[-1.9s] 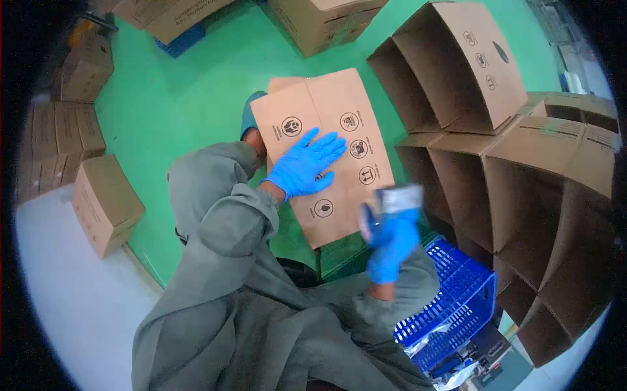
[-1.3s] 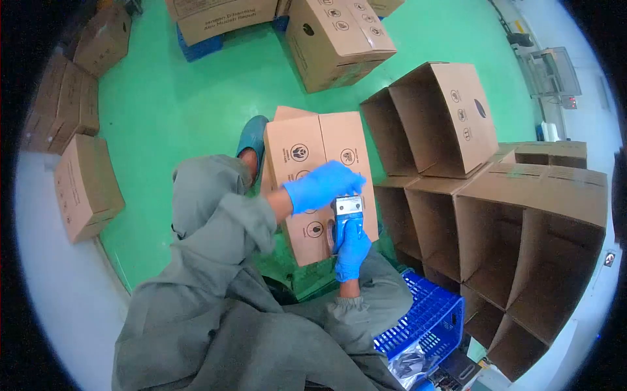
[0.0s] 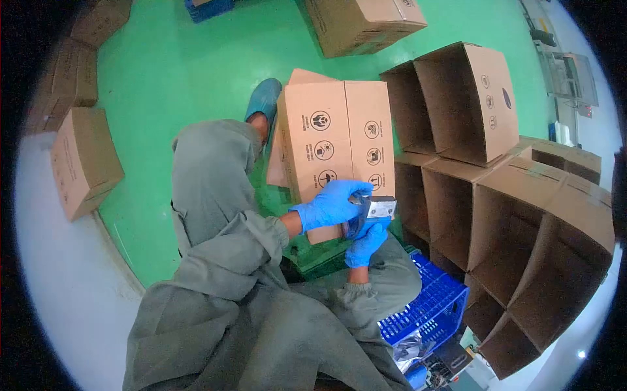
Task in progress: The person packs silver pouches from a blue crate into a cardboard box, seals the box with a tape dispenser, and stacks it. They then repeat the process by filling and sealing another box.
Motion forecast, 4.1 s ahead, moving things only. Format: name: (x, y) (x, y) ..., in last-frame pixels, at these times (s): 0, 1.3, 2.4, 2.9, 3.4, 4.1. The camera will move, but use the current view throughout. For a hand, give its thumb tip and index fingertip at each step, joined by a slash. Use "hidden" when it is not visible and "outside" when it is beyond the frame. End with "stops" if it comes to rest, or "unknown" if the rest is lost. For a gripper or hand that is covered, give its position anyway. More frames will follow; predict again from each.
blue tape dispenser: (372, 214) (353, 127) (361, 229) (346, 231) (357, 229) (446, 223)
cardboard box: (338, 152) (338, 152) (348, 162) (350, 173) (353, 170) (351, 156)
left hand: (365, 204)/(370, 188) (334, 45)/(327, 47) (382, 90)/(349, 85) (392, 99)/(368, 83) (358, 240)/(369, 227) (364, 103)/(352, 72)
right hand: (381, 222)/(367, 216) (358, 145)/(359, 133) (367, 242)/(369, 238) (352, 229)/(347, 240) (354, 228)/(353, 232) (406, 206)/(411, 210)

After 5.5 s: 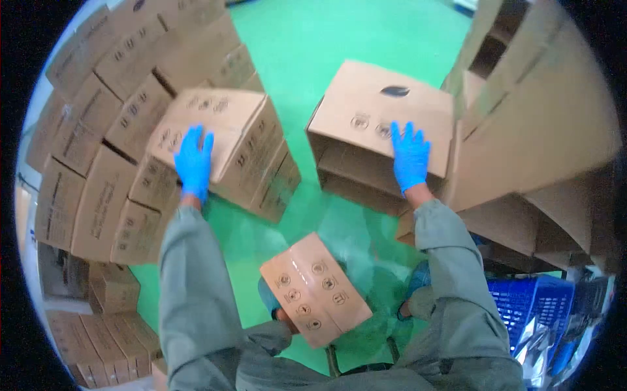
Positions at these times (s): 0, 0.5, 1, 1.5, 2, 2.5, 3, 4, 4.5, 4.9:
cardboard box: (382, 122) (316, 316) (360, 350) (360, 350) (360, 350) (360, 350) (360, 350) (360, 350) (350, 340) outside
silver pouch: hidden hidden (532, 372) (532, 372) (527, 360) (558, 354) outside outside (325, 302) (325, 302)
silver pouch: hidden hidden (501, 375) (501, 375) (501, 375) (502, 368) (503, 362) (305, 332) (360, 328) (360, 328)
left hand: (215, 138)/(198, 123) (310, 353)/(327, 331) outside/(403, 383) unknown
right hand: (402, 144)/(402, 121) (356, 271)/(352, 264) outside/(534, 363) outside (535, 382)/(532, 388) unknown

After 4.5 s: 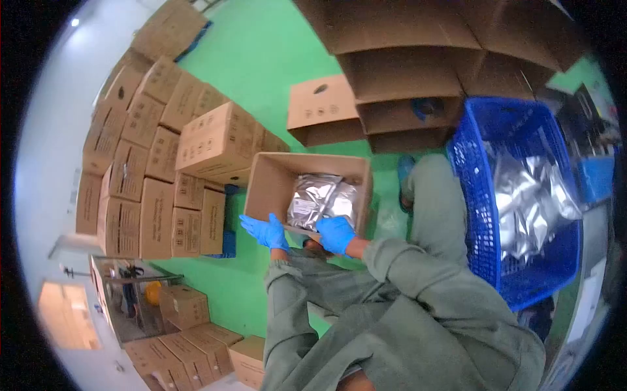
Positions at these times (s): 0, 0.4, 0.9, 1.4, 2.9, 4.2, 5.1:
cardboard box: (309, 194) (352, 186) (352, 186) (352, 186) (317, 185) (373, 175) (373, 175)
silver pouch: hidden (514, 199) (525, 198) (482, 146) (216, 223) (350, 185) hidden
silver pouch: hidden (568, 195) (568, 195) (563, 194) (336, 198) stops
silver pouch: hidden hidden hidden hidden hidden (545, 207) (332, 159)
silver pouch: hidden hidden hidden hidden hidden (506, 210) (519, 208)
left hand: (267, 210)/(240, 218) (276, 193)/(254, 191) (392, 177)/(379, 148) (467, 158)/(458, 130) (189, 233)/(188, 220) (326, 172)/(316, 166) (260, 152)/(265, 137)
right hand: (318, 242)/(324, 235) (535, 161)/(534, 165) (503, 168)/(514, 170) (566, 175)/(578, 173) (336, 237)/(352, 224) (546, 227)/(550, 219) (547, 219)/(539, 221)

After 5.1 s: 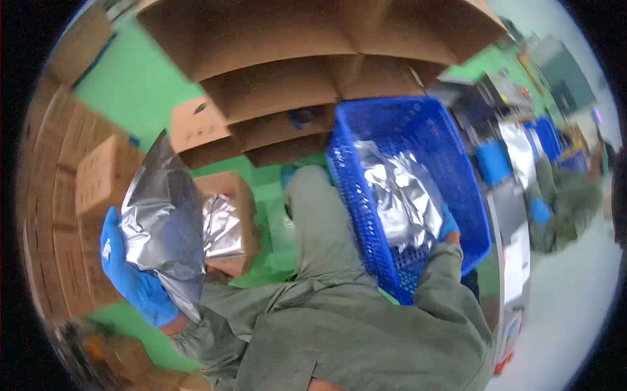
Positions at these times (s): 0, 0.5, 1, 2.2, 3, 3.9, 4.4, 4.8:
cardboard box: (223, 220) (223, 220) (223, 220) (223, 220) (184, 220) (176, 226) (169, 231) (169, 229)
silver pouch: (165, 223) (140, 231) (118, 294) (182, 222) (181, 212) (181, 212) (181, 212) hidden
silver pouch: (409, 200) (250, 163) (189, 231) (201, 234) stops
left hand: (110, 227)/(115, 206) (135, 239)/(130, 222) (85, 272)/(86, 261) (212, 250)/(177, 220) (213, 251)/(183, 251) (220, 250)/(191, 245) (221, 255)/(190, 251) (189, 236)/(177, 219)
right hand: (444, 204)/(435, 207) (230, 224)/(240, 202) (177, 237)/(167, 221) (259, 218)/(268, 207) (227, 247)/(227, 232) (179, 233)/(170, 218) (174, 189)/(174, 170) (206, 230)/(196, 218)

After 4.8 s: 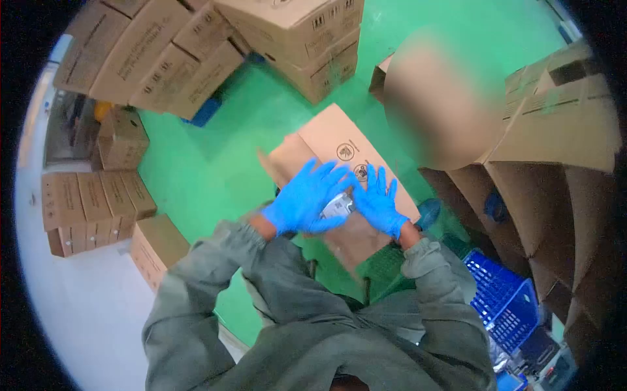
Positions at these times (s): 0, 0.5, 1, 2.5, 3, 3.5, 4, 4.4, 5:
blue tape dispenser: (495, 205) (495, 205) (493, 204) (363, 207) (330, 166) (329, 167) (403, 269) (382, 237) (487, 215)
cardboard box: (341, 186) (340, 182) (353, 184) (335, 186) (350, 183) (347, 184) (354, 189) (347, 193) (360, 188)
left hand: (347, 215)/(352, 175) (348, 200)/(353, 174) (344, 206)/(349, 182) (351, 183)/(351, 187) (307, 135)/(306, 136) (334, 115)/(315, 130) (335, 115)/(316, 129) (335, 115)/(312, 122) (332, 117)/(313, 129)
right hand: (352, 200)/(355, 174) (356, 192)/(373, 165) (477, 198)/(481, 197) (365, 215)/(370, 225) (337, 175)/(339, 168) (334, 176)/(351, 188) (404, 272)/(411, 277) (378, 232)/(383, 243) (484, 199)/(491, 200)

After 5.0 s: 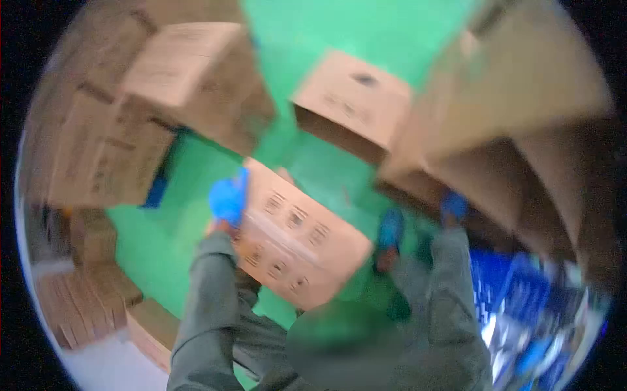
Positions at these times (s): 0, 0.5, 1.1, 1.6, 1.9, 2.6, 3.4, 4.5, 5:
cardboard box: (294, 235) (293, 228) (166, 72) (162, 38) stops
cardboard box: (353, 103) (353, 103) (353, 103) (349, 100) (331, 108) (263, 249) (293, 314) stops
silver pouch: hidden hidden hidden hidden hidden (507, 360) (508, 361) outside outside
silver pouch: hidden hidden hidden hidden hidden hidden (549, 379) (524, 361) outside
right hand: (445, 189)/(453, 187) (342, 233)/(335, 224) (262, 56)/(227, 60) (362, 122)/(366, 107) (354, 105)/(357, 93) (321, 245)/(325, 240) (494, 372)/(495, 372) (515, 357)/(509, 361) (284, 370)/(302, 351)

